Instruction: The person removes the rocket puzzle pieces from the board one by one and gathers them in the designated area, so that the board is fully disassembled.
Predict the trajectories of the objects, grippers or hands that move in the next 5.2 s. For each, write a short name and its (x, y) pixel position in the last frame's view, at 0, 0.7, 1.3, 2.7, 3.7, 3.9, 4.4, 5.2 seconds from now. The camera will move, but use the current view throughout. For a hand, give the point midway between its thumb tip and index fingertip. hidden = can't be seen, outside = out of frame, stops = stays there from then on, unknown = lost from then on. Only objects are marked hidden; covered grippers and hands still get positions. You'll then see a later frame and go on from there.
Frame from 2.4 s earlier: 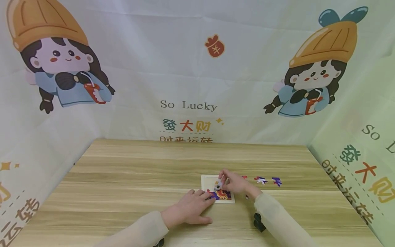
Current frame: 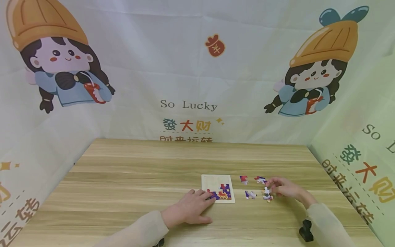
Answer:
purple and red puzzle piece: (225, 187) (225, 187) (225, 187) (225, 187) (225, 187) (226, 187) (231, 186) (253, 186)
right hand: (259, 184) (260, 185) (259, 184) (219, 182) (220, 182) (221, 181) (225, 180) (246, 181)

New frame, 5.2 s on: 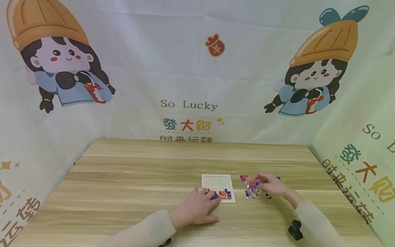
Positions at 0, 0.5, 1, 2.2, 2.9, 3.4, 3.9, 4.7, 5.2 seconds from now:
purple and red puzzle piece: (253, 185) (268, 187) (277, 192) (282, 192) stops
right hand: (246, 180) (260, 181) (269, 184) (270, 182) (249, 178) (243, 178) (230, 177) (211, 181) (205, 183)

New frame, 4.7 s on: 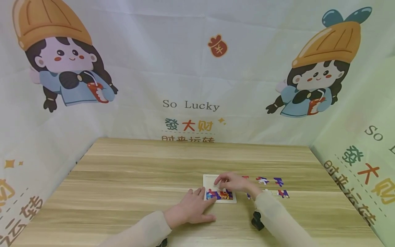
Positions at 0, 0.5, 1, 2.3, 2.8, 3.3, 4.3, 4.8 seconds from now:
blue and red corner puzzle piece: (210, 194) (210, 194) (210, 194) (218, 184) (235, 191) (250, 198) (256, 211) (256, 212)
right hand: (212, 181) (207, 184) (205, 184) (213, 176) (228, 181) (242, 188) (246, 197) (232, 188)

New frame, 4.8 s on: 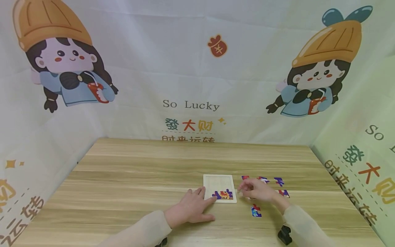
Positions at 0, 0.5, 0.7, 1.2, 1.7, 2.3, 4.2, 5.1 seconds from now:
purple puzzle piece with orange tip: (220, 195) (220, 195) (220, 195) (219, 195) (218, 196) (218, 196) (258, 194) (276, 207)
right hand: (232, 187) (223, 185) (220, 186) (218, 187) (217, 189) (217, 190) (254, 187) (270, 200)

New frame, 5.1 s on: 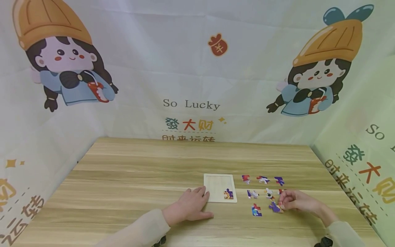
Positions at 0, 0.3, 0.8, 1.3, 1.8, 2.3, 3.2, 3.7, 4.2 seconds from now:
right hand: (270, 199) (270, 199) (267, 197) (250, 193) (234, 188) (225, 186) stops

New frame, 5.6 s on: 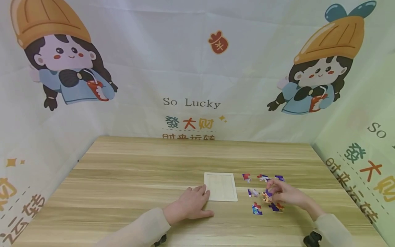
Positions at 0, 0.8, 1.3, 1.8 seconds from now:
orange flame corner puzzle piece: (267, 197) (292, 203) stops
right hand: (259, 190) (282, 195) stops

